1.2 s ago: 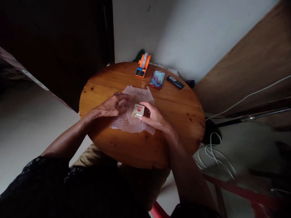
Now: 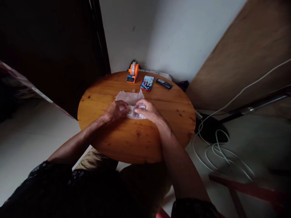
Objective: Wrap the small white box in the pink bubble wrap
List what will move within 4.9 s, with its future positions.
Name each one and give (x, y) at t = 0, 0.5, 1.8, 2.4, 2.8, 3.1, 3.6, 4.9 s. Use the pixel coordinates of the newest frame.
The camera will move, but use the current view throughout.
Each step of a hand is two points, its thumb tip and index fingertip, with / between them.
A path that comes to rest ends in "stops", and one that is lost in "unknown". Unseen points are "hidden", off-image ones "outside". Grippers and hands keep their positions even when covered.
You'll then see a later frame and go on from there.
pink bubble wrap sheet: (131, 105) (133, 106) (132, 105) (131, 105) (130, 106) (130, 105) (135, 103) (139, 109)
left hand: (129, 110)/(126, 111) (130, 109)/(125, 109) (129, 109)/(128, 108) (120, 109)/(123, 107) (111, 110)/(110, 107) (115, 111)/(113, 112) (125, 110)/(123, 111) (130, 118)/(134, 106)
right hand: (135, 110)/(135, 107) (136, 109)/(139, 111) (129, 115)/(129, 115) (127, 115)/(126, 113) (126, 116)/(126, 112) (126, 116)/(126, 113) (126, 116)/(126, 111) (149, 104)/(150, 108)

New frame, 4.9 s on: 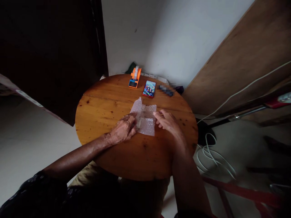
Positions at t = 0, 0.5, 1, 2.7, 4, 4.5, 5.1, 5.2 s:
pink bubble wrap sheet: (144, 118) (143, 117) (142, 117) (137, 115) stops
left hand: (135, 128)/(139, 115) (135, 127)/(139, 120) (135, 127)/(139, 121) (134, 124)/(137, 114) (136, 123)/(138, 115) (136, 124)/(140, 113) (136, 125)/(142, 111) (137, 125)/(142, 110)
right hand: (153, 112)/(154, 116) (150, 123)/(162, 113) (147, 121)/(149, 119) (136, 123)/(134, 121) (142, 116)/(137, 118) (148, 110)/(148, 107) (147, 102)/(146, 97) (146, 102)/(145, 98)

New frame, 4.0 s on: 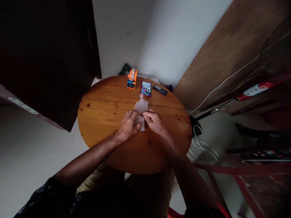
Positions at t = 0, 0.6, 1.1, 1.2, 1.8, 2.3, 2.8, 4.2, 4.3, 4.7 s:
pink bubble wrap sheet: (140, 115) (141, 114) (141, 114) (141, 114) (141, 115) (141, 115) (141, 113) (138, 119) (138, 121) (137, 125)
left hand: (139, 123)/(141, 115) (139, 123)/(142, 113) (140, 124)/(144, 110) (140, 124)/(143, 110) (140, 125)/(143, 113) (140, 125)/(146, 118) (140, 125)/(145, 116) (137, 122)/(133, 109) (137, 122)/(136, 110) (135, 125)/(137, 121)
right hand: (144, 115)/(139, 117) (149, 109)/(148, 106) (146, 102)/(145, 98) (146, 102)/(144, 99) (143, 105)/(140, 101) (145, 105)/(147, 104) (139, 106)/(139, 105) (143, 115)/(140, 118) (143, 119)/(140, 121) (141, 127)/(136, 128)

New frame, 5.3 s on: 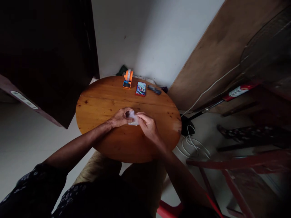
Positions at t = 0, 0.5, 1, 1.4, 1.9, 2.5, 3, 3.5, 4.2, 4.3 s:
left hand: (133, 120)/(133, 115) (136, 110)/(134, 114) (133, 116)/(134, 111) (133, 116)/(135, 109) (134, 116)/(136, 109) (136, 112)/(134, 109) (133, 111)/(133, 110) stops
right hand: (137, 116)/(133, 118) (133, 118)/(133, 109) (136, 113)/(135, 108) (138, 112)/(134, 106) (134, 108)/(132, 108) (134, 107)/(133, 109) (134, 111)/(130, 112) (135, 112)/(131, 114) (133, 116)/(130, 117) (133, 115)/(130, 116)

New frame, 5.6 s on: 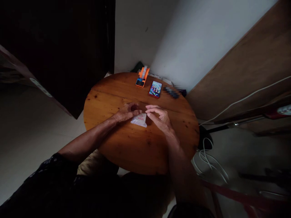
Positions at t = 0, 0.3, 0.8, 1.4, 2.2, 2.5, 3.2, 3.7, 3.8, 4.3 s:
left hand: (143, 112)/(140, 107) (141, 115)/(141, 108) (141, 115)/(141, 107) (142, 115)/(141, 107) (135, 108)/(137, 102) (135, 108)/(137, 104) (137, 111)/(138, 106) (137, 112)/(139, 106) (138, 113)/(139, 106) (139, 114)/(140, 108)
right hand: (148, 113)/(145, 113) (142, 123)/(140, 108) (141, 122)/(140, 109) (141, 122)/(139, 110) (144, 121)/(142, 109) (144, 120)/(142, 112) (142, 116)/(141, 114) (143, 114)/(142, 116) stops

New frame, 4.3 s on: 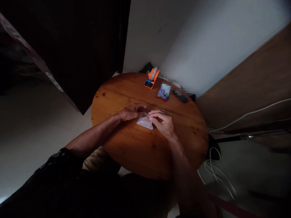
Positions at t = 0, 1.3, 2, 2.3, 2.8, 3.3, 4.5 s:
small white box with red logo: (145, 121) (145, 121) (147, 121) (150, 124) (151, 125) (151, 127) (147, 130)
pink bubble wrap sheet: (145, 121) (145, 121) (146, 122) (150, 121) (152, 122) (154, 123) (150, 123)
left hand: (146, 116)/(147, 109) (141, 111)/(144, 108) (149, 122)/(151, 111) (150, 127)/(155, 110) (148, 130)/(157, 110) (148, 133)/(158, 118) (149, 123)/(152, 117)
right hand: (150, 117)/(148, 119) (149, 119)/(148, 117) (155, 114)/(153, 115) (161, 111)/(160, 112) (168, 107)/(166, 109) (169, 107)/(167, 109) (164, 108)/(167, 106)

